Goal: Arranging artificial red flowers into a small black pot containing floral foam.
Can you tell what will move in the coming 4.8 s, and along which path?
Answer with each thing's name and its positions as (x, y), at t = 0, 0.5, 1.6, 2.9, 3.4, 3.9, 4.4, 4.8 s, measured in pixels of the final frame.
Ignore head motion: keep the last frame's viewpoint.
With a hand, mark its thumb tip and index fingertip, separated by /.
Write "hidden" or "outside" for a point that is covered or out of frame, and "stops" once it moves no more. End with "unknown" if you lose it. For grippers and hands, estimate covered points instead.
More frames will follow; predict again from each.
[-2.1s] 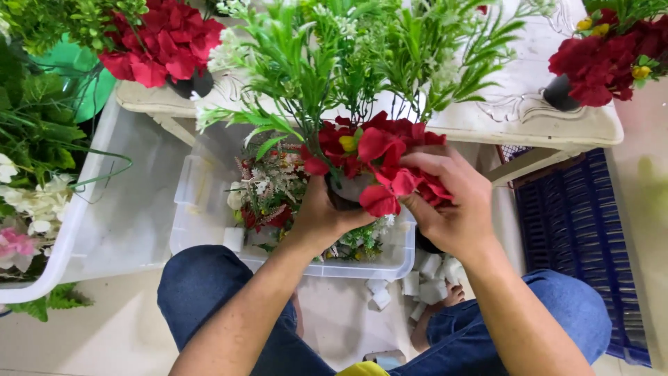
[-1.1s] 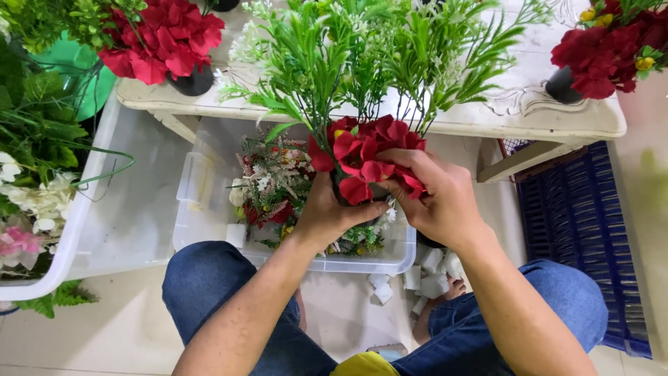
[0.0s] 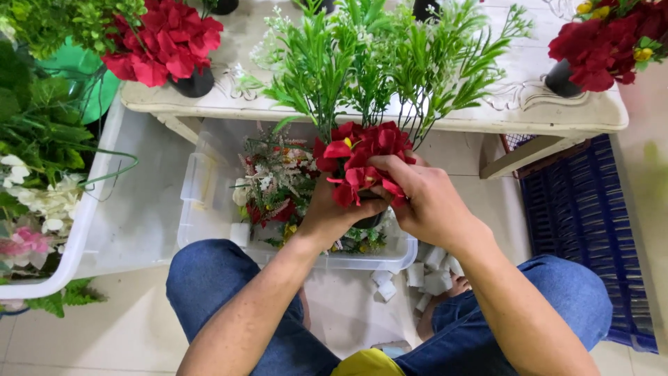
small black pot with red flowers and greenery: (365, 134) (361, 135) (355, 129) (361, 114) (389, 113) (371, 119) (370, 125) (370, 126)
left hand: (382, 207)/(371, 164) (378, 202)/(365, 163) (366, 200)/(351, 153) (375, 193)/(361, 150) (374, 206)/(367, 140) (365, 200)/(352, 149) (367, 197)/(353, 150) (370, 198)/(355, 148)
right hand: (376, 188)/(369, 166) (379, 203)/(367, 170) (383, 213)/(363, 175) (374, 212)/(385, 153) (371, 192)/(396, 160) (364, 211)/(390, 153) (374, 204)/(386, 164) (372, 208)/(379, 184)

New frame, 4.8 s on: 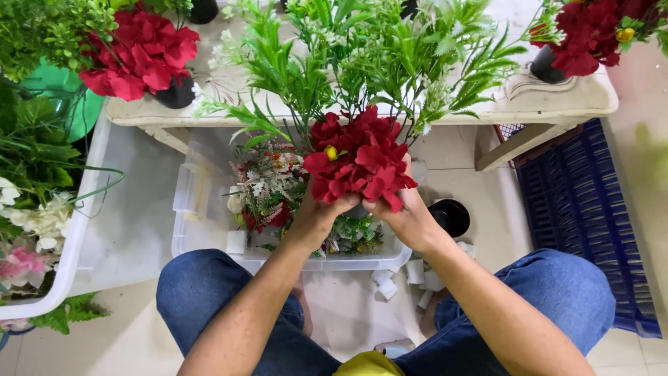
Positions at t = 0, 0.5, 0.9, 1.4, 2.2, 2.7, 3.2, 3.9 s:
small black pot with red flowers and greenery: (358, 127) (359, 123) (358, 122) (371, 118) (373, 120) (378, 120) (378, 118) (367, 116)
left hand: (361, 199)/(344, 150) (363, 200)/(342, 148) (366, 198)/(344, 144) (357, 192)/(340, 143) (361, 197)/(335, 149) (360, 194)/(352, 158) (341, 177)/(341, 176) (376, 211)/(365, 165)
right hand: (364, 209)/(371, 184) (362, 197)/(365, 179) (362, 204)/(365, 180) (368, 198)/(373, 171) (357, 198)/(372, 172) (361, 184)/(377, 169) (360, 183)/(380, 165) (362, 194)/(378, 165)

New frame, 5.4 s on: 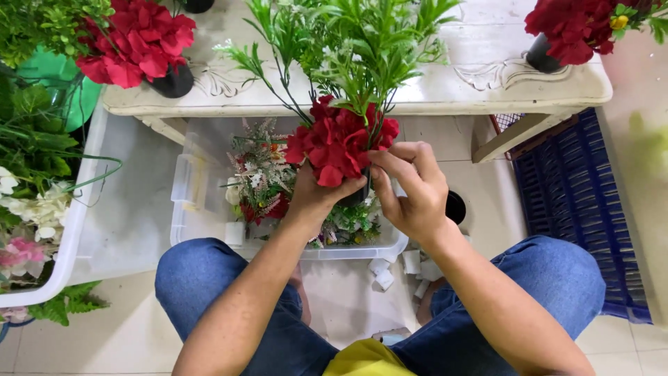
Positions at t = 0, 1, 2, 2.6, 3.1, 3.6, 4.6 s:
small black pot with red flowers and greenery: (344, 113) (345, 116) (352, 115) (355, 114) (352, 110) (359, 94) (379, 38)
left hand: (362, 188)/(345, 147) (363, 185)/(347, 154) (361, 197)/(348, 150) (357, 199)/(350, 153) (355, 191)/(345, 146) (358, 187)/(350, 163) (377, 155)/(360, 102)
right hand: (375, 163)/(370, 152) (372, 167)/(366, 167) (397, 156)/(395, 142) (401, 153)/(396, 148) (411, 150)/(415, 151) (404, 165)/(409, 171) (375, 157)/(401, 98)

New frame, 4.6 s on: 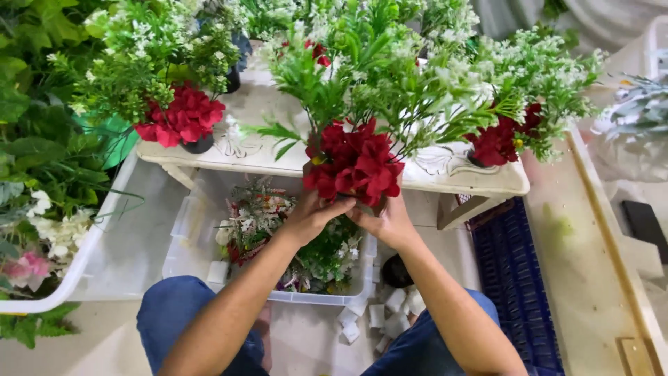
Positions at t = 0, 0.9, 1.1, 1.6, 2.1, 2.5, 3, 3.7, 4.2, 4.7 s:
small black pot with red flowers and greenery: (357, 131) (373, 120) (376, 123) (377, 126) (368, 136) (372, 132) (370, 134) stops
left hand: (350, 209)/(342, 169) (342, 172)/(342, 149) (336, 156)/(340, 155) (330, 169)/(329, 169) (323, 178)/(314, 159) (325, 178)/(321, 165) (342, 197)/(360, 180) (341, 201)/(355, 178) (341, 203)/(348, 177) (343, 205)/(348, 185)
right hand: (349, 210)/(369, 171) (348, 194)/(366, 173) (348, 192)/(367, 174) (351, 195)/(368, 180) (336, 194)/(357, 187) (342, 194)/(360, 177) (343, 190)/(354, 187) (338, 188)/(350, 180) (334, 192)/(351, 177) (338, 192)/(350, 184)

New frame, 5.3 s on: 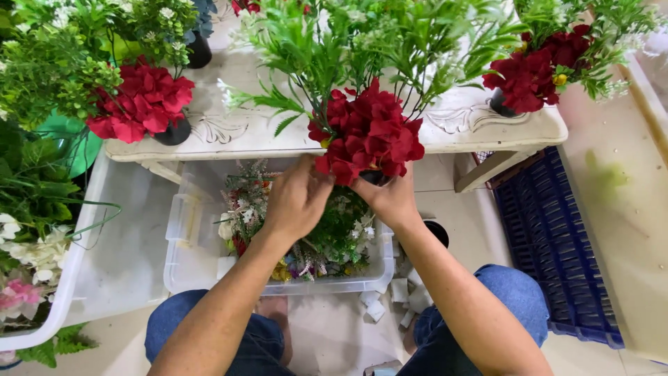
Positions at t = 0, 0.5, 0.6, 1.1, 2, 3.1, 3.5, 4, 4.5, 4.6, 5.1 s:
small black pot with red flowers and greenery: (367, 100) (352, 114) (349, 115) (345, 120) (361, 109) (361, 108) (365, 110) (378, 113) (358, 115) (357, 116) (358, 120)
left hand: (331, 176)/(329, 172) (345, 188)/(342, 153) (345, 191)/(340, 154) (353, 192)/(333, 152) (347, 186)/(335, 175) (331, 183)/(315, 175) (325, 181)/(303, 148) (332, 172)/(316, 139) (350, 188)/(325, 141) (352, 188)/(323, 142) (358, 187)/(321, 154)
right hand: (342, 171)/(356, 158) (354, 182)/(363, 164) (354, 184)/(361, 166) (359, 192)/(361, 178) (360, 177)/(365, 147) (359, 176)/(363, 154) (365, 177)/(367, 153) (358, 187)/(364, 163) (369, 182)/(376, 159) (373, 179)/(375, 160) (360, 188)/(363, 178)

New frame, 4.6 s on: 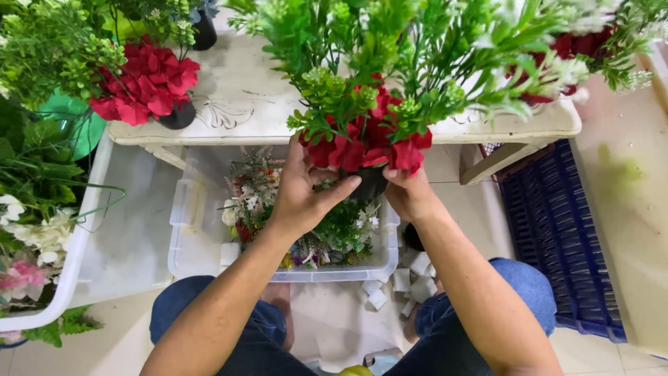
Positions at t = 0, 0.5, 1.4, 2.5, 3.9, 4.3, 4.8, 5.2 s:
small black pot with red flowers and greenery: (367, 107) (368, 111) (371, 99) (378, 92) (369, 104) (368, 106) (365, 108) (362, 110)
left hand: (360, 182)/(331, 133) (366, 181)/(329, 145) (352, 168)/(327, 142) (350, 175)/(366, 164) (364, 188)/(354, 183) (345, 172)/(339, 160) (359, 179)/(354, 182) (346, 180)/(340, 168)
right hand: (382, 173)/(384, 153) (368, 182)/(371, 171) (365, 178)/(377, 152) (348, 164)/(367, 153) (346, 172)/(369, 146) (349, 171)/(372, 143) (356, 178)/(374, 144) (353, 177)/(369, 144)

